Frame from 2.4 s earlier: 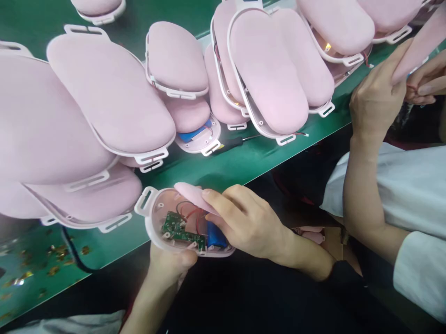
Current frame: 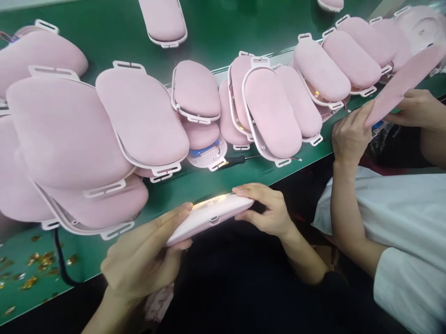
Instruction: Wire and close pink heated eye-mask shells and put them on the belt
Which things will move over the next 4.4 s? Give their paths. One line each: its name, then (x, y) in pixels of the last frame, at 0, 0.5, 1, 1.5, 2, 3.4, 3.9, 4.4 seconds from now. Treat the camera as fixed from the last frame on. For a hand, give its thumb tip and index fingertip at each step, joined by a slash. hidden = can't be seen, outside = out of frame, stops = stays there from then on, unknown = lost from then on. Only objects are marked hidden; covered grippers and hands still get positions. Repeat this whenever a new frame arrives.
pink and white eye-mask shell: (209, 216) (209, 200) (213, 230) (230, 210) (233, 201) (231, 201) (246, 205) (210, 214)
left hand: (183, 231)/(184, 215) (197, 209)/(203, 200) (196, 225)/(194, 211) (225, 213)/(234, 202) (226, 209)/(228, 198) (245, 208)/(264, 200) (240, 215)/(260, 205) (212, 215)/(215, 202)
right hand: (228, 222)/(230, 195) (215, 211)/(214, 202) (223, 241)/(237, 184) (237, 236)/(237, 217) (239, 205)/(240, 196) (243, 208)/(241, 200) (241, 215)/(242, 202) (225, 219)/(220, 198)

